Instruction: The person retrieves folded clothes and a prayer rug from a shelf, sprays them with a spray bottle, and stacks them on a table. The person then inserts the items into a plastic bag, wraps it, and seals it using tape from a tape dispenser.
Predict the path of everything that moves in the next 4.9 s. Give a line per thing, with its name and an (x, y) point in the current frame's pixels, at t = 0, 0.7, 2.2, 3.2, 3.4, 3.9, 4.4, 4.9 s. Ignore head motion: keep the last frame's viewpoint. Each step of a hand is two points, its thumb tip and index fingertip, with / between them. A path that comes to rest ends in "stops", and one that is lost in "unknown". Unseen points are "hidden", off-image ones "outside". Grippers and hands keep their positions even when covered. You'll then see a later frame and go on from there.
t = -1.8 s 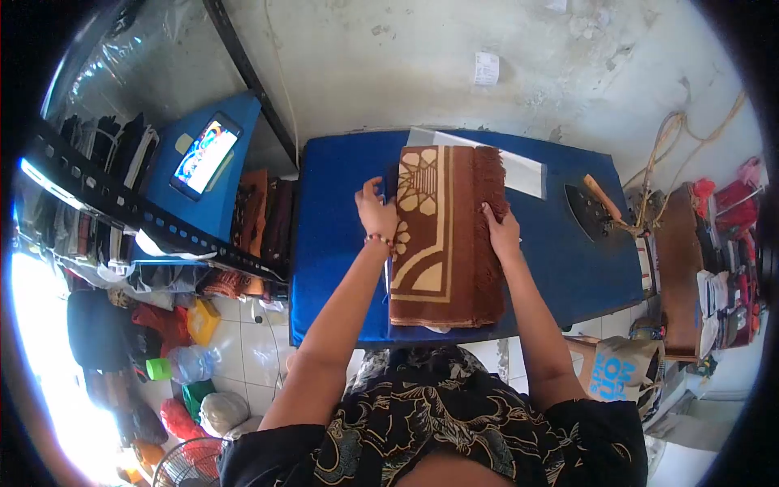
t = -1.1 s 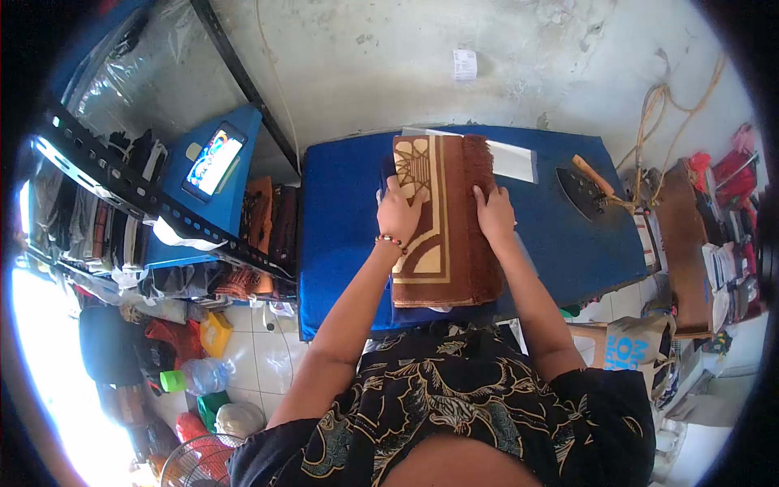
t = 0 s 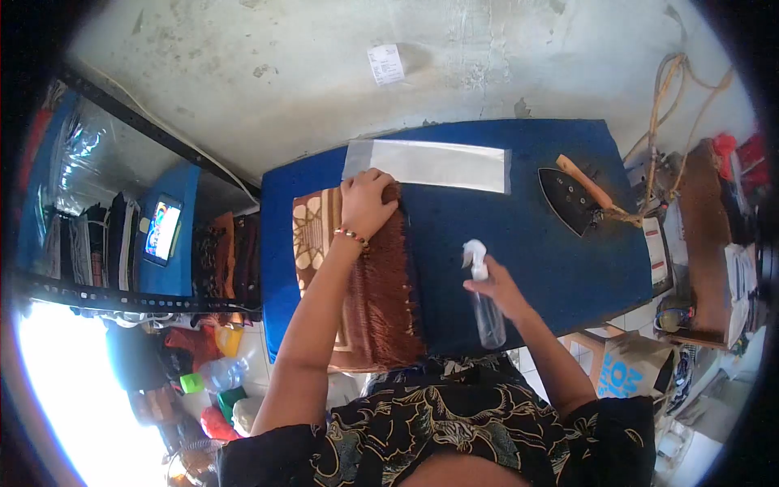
stack of folded clothes with brown prayer rug: (359, 278) (335, 300) stops
clear spray bottle with white trigger: (486, 302) (463, 236) (315, 396) hidden hidden hidden hidden hidden
pack of clear plastic bags: (428, 164) (428, 164) (428, 164) (390, 153) (357, 130) (220, 419) (216, 474) (235, 469)
left hand: (394, 203)/(392, 183) (366, 196)/(359, 176) (312, 393)/(315, 385) (296, 396)/(282, 394) (262, 357)/(246, 350) (240, 446)/(239, 428) (243, 463)/(240, 448) (260, 467)/(258, 454)
right hand: (465, 286)/(467, 264) (446, 231)/(442, 213) (289, 429)/(280, 392) (461, 151)/(445, 143) (440, 123)/(419, 116) (236, 474)/(180, 445) outside (210, 467)/(183, 461)

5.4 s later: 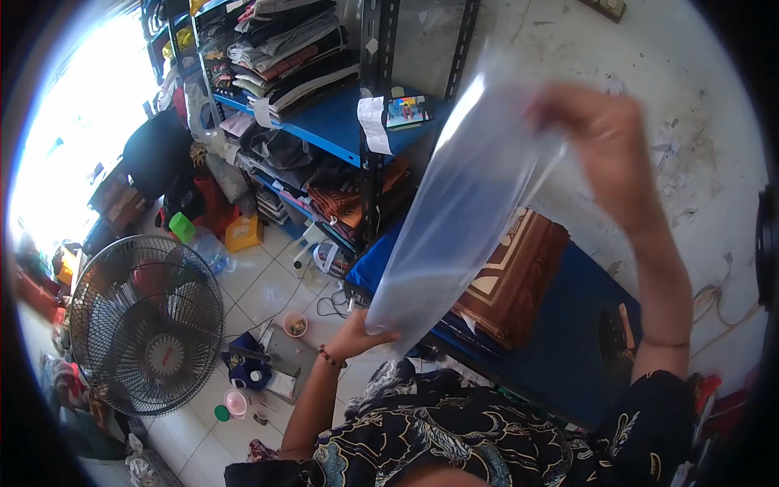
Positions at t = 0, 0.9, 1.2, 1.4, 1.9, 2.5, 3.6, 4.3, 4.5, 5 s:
single clear plastic bag: (481, 170) (666, 287) (579, 325) (532, 309) (510, 348) (545, 384) (449, 364) (460, 354) (467, 359) (473, 342)
left hand: (395, 333)/(394, 321) (407, 336)/(408, 342) (427, 313)/(413, 297) (519, 351)/(522, 313) (456, 310)/(456, 305) (522, 400)/(526, 393) (410, 328)/(409, 327) (427, 282)/(423, 287) (439, 278)/(438, 276) (430, 314)/(438, 307)
right hand: (562, 95)/(541, 70) (698, 284)/(695, 269) (572, 323)/(567, 318) (540, 324)/(548, 321) (560, 372)/(567, 370) (544, 389)/(547, 387) (497, 369)/(497, 371) (511, 334)/(512, 336) (519, 320)/(521, 317) (516, 360)/(519, 354)

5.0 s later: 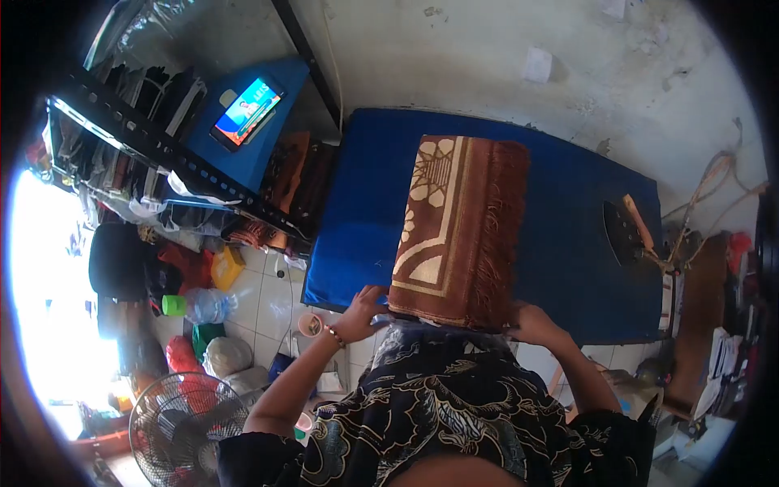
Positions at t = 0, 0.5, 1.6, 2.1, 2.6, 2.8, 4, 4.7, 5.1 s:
stack of folded clothes with brown prayer rug: (460, 231) (460, 231) (460, 231) (460, 231) (460, 231) (460, 231) (451, 253) (444, 246) (444, 246)
single clear plastic bag: (446, 334) (440, 331) (445, 298) (444, 294) (452, 299) (452, 297) (441, 318) (428, 310) (430, 301)
left hand: (386, 320)/(392, 309) (389, 322)/(386, 320) (423, 266)/(422, 266) (415, 247)/(407, 242) (400, 267)/(400, 264) (399, 263)/(399, 258) (469, 223)/(469, 195) (408, 272)/(407, 264) (411, 266)/(403, 259)
right hand: (504, 335)/(507, 323) (494, 346)/(496, 342) (481, 276)/(489, 281) (495, 253)/(503, 255) (508, 280)/(503, 281) (505, 281)/(500, 277) (486, 190)/(495, 172) (472, 276)/(474, 270) (465, 265)/(472, 263)

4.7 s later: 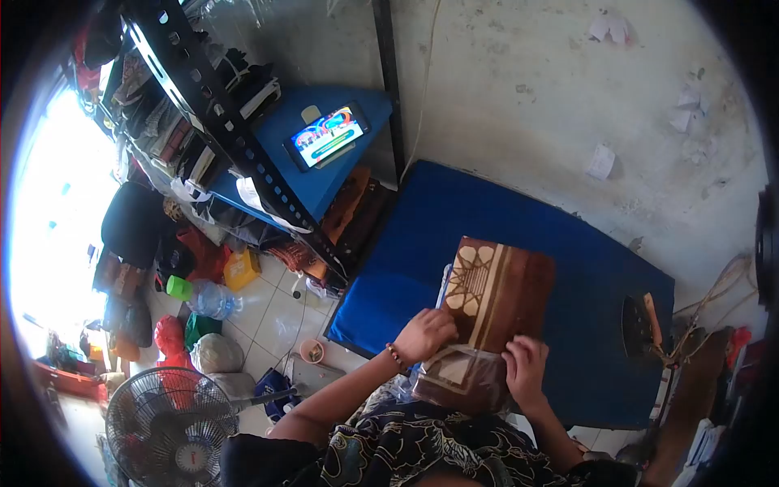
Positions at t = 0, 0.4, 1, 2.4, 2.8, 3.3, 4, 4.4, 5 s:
stack of folded clothes with brown prayer rug: (487, 320) (487, 320) (486, 322) (514, 380) (509, 368) (511, 382) (490, 379) stops
single clear plastic bag: (460, 377) (462, 368) (472, 368) (454, 395) (432, 373) (509, 338) (530, 374) (511, 339) (485, 325)
left hand: (449, 339)/(450, 332) (452, 334)/(446, 326) (435, 290)/(430, 288) (481, 300)/(480, 303) (492, 321)/(484, 314) (487, 344)/(474, 345) (482, 388)/(477, 391) (448, 345)/(449, 327) (408, 365)/(409, 330)
right hand: (507, 354)/(512, 350) (501, 342)/(508, 341) (554, 307)/(544, 308) (546, 337)/(487, 344) (520, 321)/(522, 315) (557, 344)/(553, 349) (577, 392)/(597, 394) (572, 335)/(577, 325) (558, 367)/(551, 353)

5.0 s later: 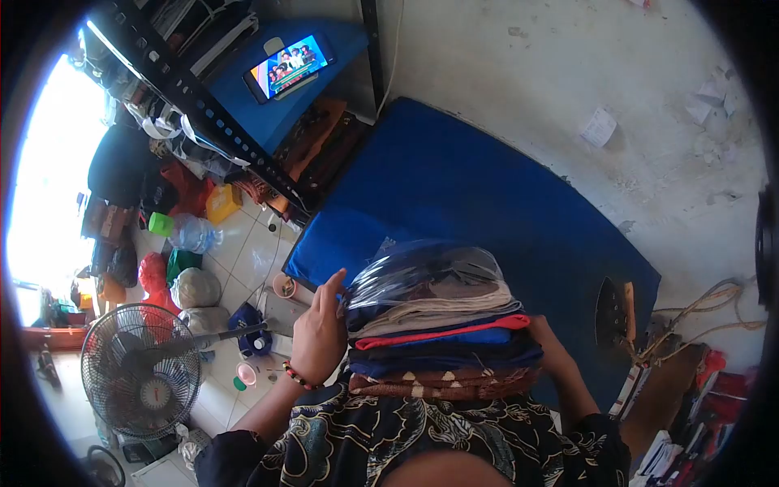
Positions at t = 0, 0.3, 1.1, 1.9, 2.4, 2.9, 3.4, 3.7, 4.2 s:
stack of folded clothes with brown prayer rug: (441, 331) (438, 330) (441, 311) (441, 252) (443, 257) (455, 291) (452, 288) (456, 289) (428, 288)
single clear plastic bag: (428, 280) (425, 284) (444, 308) (439, 257) (430, 272) (446, 294) (452, 289) (454, 291) (422, 285)
left hand: (336, 312)/(338, 275) (348, 343)/(349, 330) (267, 320)/(286, 342) (394, 238)/(395, 237) (358, 320)/(344, 303) (343, 292)/(353, 291) (359, 253)/(359, 263) (359, 246)/(358, 254) (290, 250)/(301, 250)
right hand: (507, 343)/(503, 326) (515, 366)/(506, 349) (581, 350)/(566, 359) (512, 240)/(516, 233) (459, 185)/(473, 190) (540, 297)/(526, 294) (501, 321)/(485, 318) (489, 338)/(471, 334) (422, 382)/(410, 368)

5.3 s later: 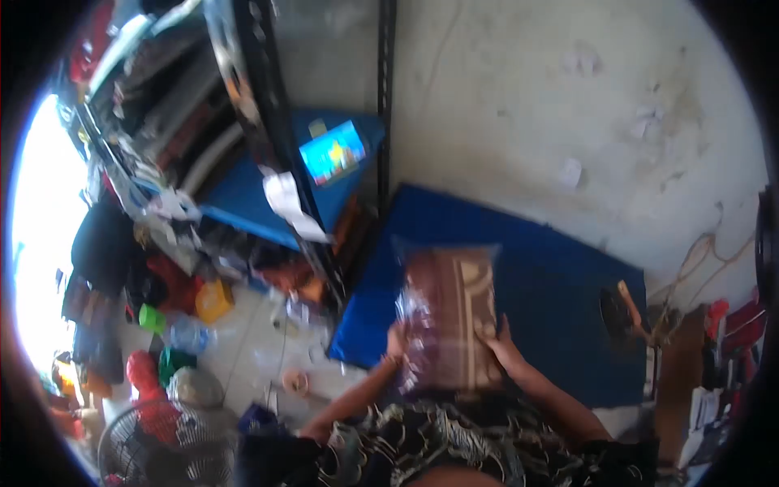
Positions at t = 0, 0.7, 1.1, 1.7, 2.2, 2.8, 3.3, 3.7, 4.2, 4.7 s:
stack of folded clothes with brown prayer rug: (448, 317) (459, 312) (459, 312) (459, 312) (459, 312) (468, 308) (471, 310) (472, 311) (479, 314) (479, 314)
single clear plastic bag: (448, 313) (458, 313) (458, 313) (458, 313) (462, 320) (467, 316) stops
red tape dispenser: hidden outside (485, 86) (557, 308) (559, 315) (559, 315) (559, 315) (559, 315) (559, 315) (560, 303)
left hand: (405, 318)/(417, 319) (443, 358)/(414, 321) (442, 373)/(416, 340) (481, 386)/(441, 364) (428, 399)/(426, 388) (503, 366)/(516, 337) (500, 363)/(517, 338) (488, 379)/(499, 363) (485, 389)/(481, 387) (487, 389)/(481, 388)

